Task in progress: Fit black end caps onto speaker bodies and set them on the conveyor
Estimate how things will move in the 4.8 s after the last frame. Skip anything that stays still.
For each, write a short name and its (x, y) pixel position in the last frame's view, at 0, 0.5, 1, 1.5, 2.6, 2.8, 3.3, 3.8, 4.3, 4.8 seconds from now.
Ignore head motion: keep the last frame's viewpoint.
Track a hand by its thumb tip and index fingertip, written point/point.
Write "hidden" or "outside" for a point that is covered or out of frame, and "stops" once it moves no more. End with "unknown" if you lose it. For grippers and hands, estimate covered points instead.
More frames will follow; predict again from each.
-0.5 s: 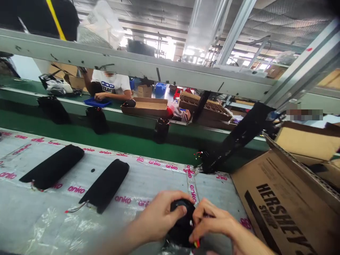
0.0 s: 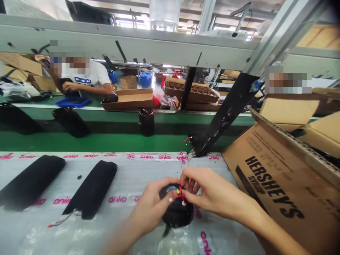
black cylindrical speaker body: (176, 207) (177, 202) (177, 199) (176, 198) (174, 204) (176, 206) (177, 205) (177, 205) (177, 207) (176, 209)
left hand: (181, 193)/(185, 187) (180, 188)/(176, 174) (178, 187)/(177, 175) (176, 186)/(177, 175) (170, 183)/(172, 190) (170, 184)/(168, 188) (167, 180)/(164, 189) (174, 185)/(172, 188) (175, 183)/(173, 189) (165, 187)/(157, 203)
right hand: (184, 189)/(183, 191) (179, 181)/(176, 183) (180, 178)/(175, 181) (180, 175)/(176, 181) (190, 191)/(172, 188) (191, 179)/(178, 178) (187, 186)/(187, 193) (190, 189)/(187, 199) (190, 198)/(195, 205) (187, 200)/(184, 213)

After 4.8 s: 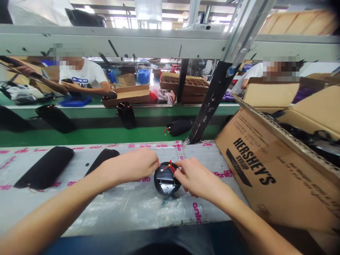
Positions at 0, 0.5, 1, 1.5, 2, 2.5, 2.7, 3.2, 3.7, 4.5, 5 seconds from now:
black cylindrical speaker body: (167, 179) (156, 188) (164, 197) (168, 187) (169, 185) (173, 190) (173, 191) (170, 190) (172, 187) (168, 193) (170, 195)
left hand: (158, 163)/(152, 176) (147, 175)/(142, 183) (153, 182)/(158, 179) (161, 172)/(167, 168) (166, 168)/(170, 169) (168, 174)/(172, 175) (167, 174)/(172, 176) (167, 171)/(164, 175) (172, 184)/(172, 166) (156, 181)/(165, 171) (162, 177)/(174, 174)
right hand: (177, 173)/(174, 183) (169, 205)/(162, 170) (166, 210)/(174, 182) (167, 205)/(176, 173) (167, 204)/(178, 170) (178, 204)/(175, 175) (175, 206)/(172, 176) (172, 205)/(173, 175) (188, 189)/(178, 172) (181, 185)/(174, 167) (179, 196)/(174, 177)

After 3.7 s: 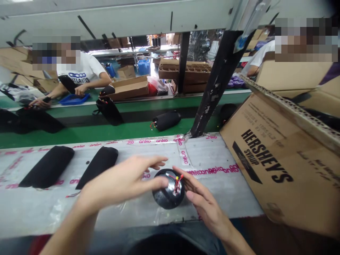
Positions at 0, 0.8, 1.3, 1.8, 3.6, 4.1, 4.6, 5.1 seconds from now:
black cylindrical speaker body: (169, 188) (165, 193) (167, 195) (165, 188) hidden (169, 182) (156, 180) (159, 182)
black end cap with strap: hidden hidden hidden hidden hidden hidden (218, 228) (201, 184)
left hand: (168, 185)/(169, 164) (151, 182)/(163, 169) (158, 176)/(172, 172) (175, 208)/(153, 169) unknown
right hand: (187, 190)/(177, 170) (179, 184)/(173, 165) (178, 196)/(173, 174) (180, 203)/(173, 167) outside unknown

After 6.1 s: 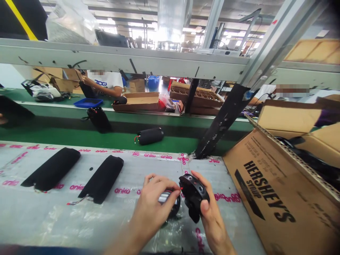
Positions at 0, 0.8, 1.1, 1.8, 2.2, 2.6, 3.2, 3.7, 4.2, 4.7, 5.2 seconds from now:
black cylindrical speaker body: (170, 203) (165, 201) (168, 205) (172, 204) (169, 203) (164, 206) (160, 204) (166, 204) (168, 204) stops
black end cap with strap: (194, 193) (189, 197) (189, 199) (195, 204) (189, 203) (179, 202) (170, 200) (167, 199) (169, 199) (171, 201) (171, 197)
left hand: (176, 190)/(179, 193) (158, 192)/(156, 195) (170, 191)/(173, 187) (176, 194)/(181, 195) (172, 193)/(177, 197) (165, 201)/(173, 196) (165, 204)/(173, 191) (155, 215)/(160, 181) (157, 191)/(169, 184) (160, 230)/(161, 184) (153, 194)/(165, 184)
right hand: (201, 198)/(192, 175) (195, 201)/(186, 176) (195, 202)/(186, 179) (196, 206)/(189, 181) (181, 218)/(184, 178) (183, 222)/(180, 177) (181, 222)/(168, 180) (161, 226)/(170, 184) (179, 200)/(179, 185) (180, 199)/(177, 189) (179, 210)/(177, 188)

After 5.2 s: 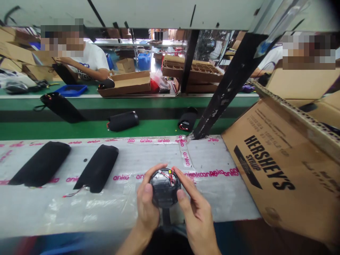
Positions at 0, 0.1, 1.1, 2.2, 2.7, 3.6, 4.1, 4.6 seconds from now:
black cylindrical speaker body: (165, 190) (163, 188) (131, 157) hidden (122, 98) stops
black end cap with strap: (165, 186) (163, 185) (135, 146) hidden (116, 82) stops
black cylindrical speaker body: (124, 121) (124, 121) (114, 120) hidden (170, 201) (169, 193) (170, 193) (167, 195)
black end cap with strap: hidden hidden hidden hidden (338, 131) (204, 184) (204, 189) (204, 189)
left hand: (149, 181)/(162, 168) (148, 180)/(161, 168) (119, 121)/(112, 109) unknown
right hand: (178, 192)/(175, 172) (174, 204)/(176, 172) (147, 164)/(152, 150) unknown

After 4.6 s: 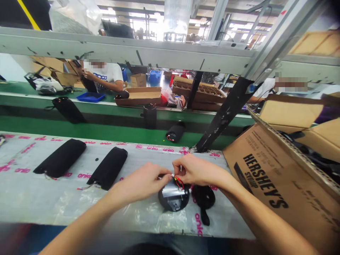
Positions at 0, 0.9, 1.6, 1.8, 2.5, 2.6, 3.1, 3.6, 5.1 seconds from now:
black cylindrical speaker body: (174, 193) (178, 194) (180, 198) (180, 199) (182, 199) (182, 198) (179, 198) (170, 195) (181, 200)
black end cap with strap: (203, 196) (205, 194) (197, 185) (201, 179) (203, 191) (202, 191) (197, 194) (185, 193) (184, 196)
left hand: (171, 178)/(171, 186) (183, 194)/(174, 194) (183, 188)/(188, 188) (186, 189)/(191, 190) (186, 189)/(192, 190) (186, 188)/(191, 190) (181, 193)/(184, 194) (176, 194)/(180, 192) (186, 191)/(185, 195)
right hand: (181, 181)/(180, 181) (205, 196)/(201, 181) (205, 181)/(194, 167) (209, 179)/(199, 161) (206, 207)/(200, 175) (199, 212)/(196, 175) (198, 211)/(190, 173) (180, 213)/(188, 172) (171, 210)/(194, 182)

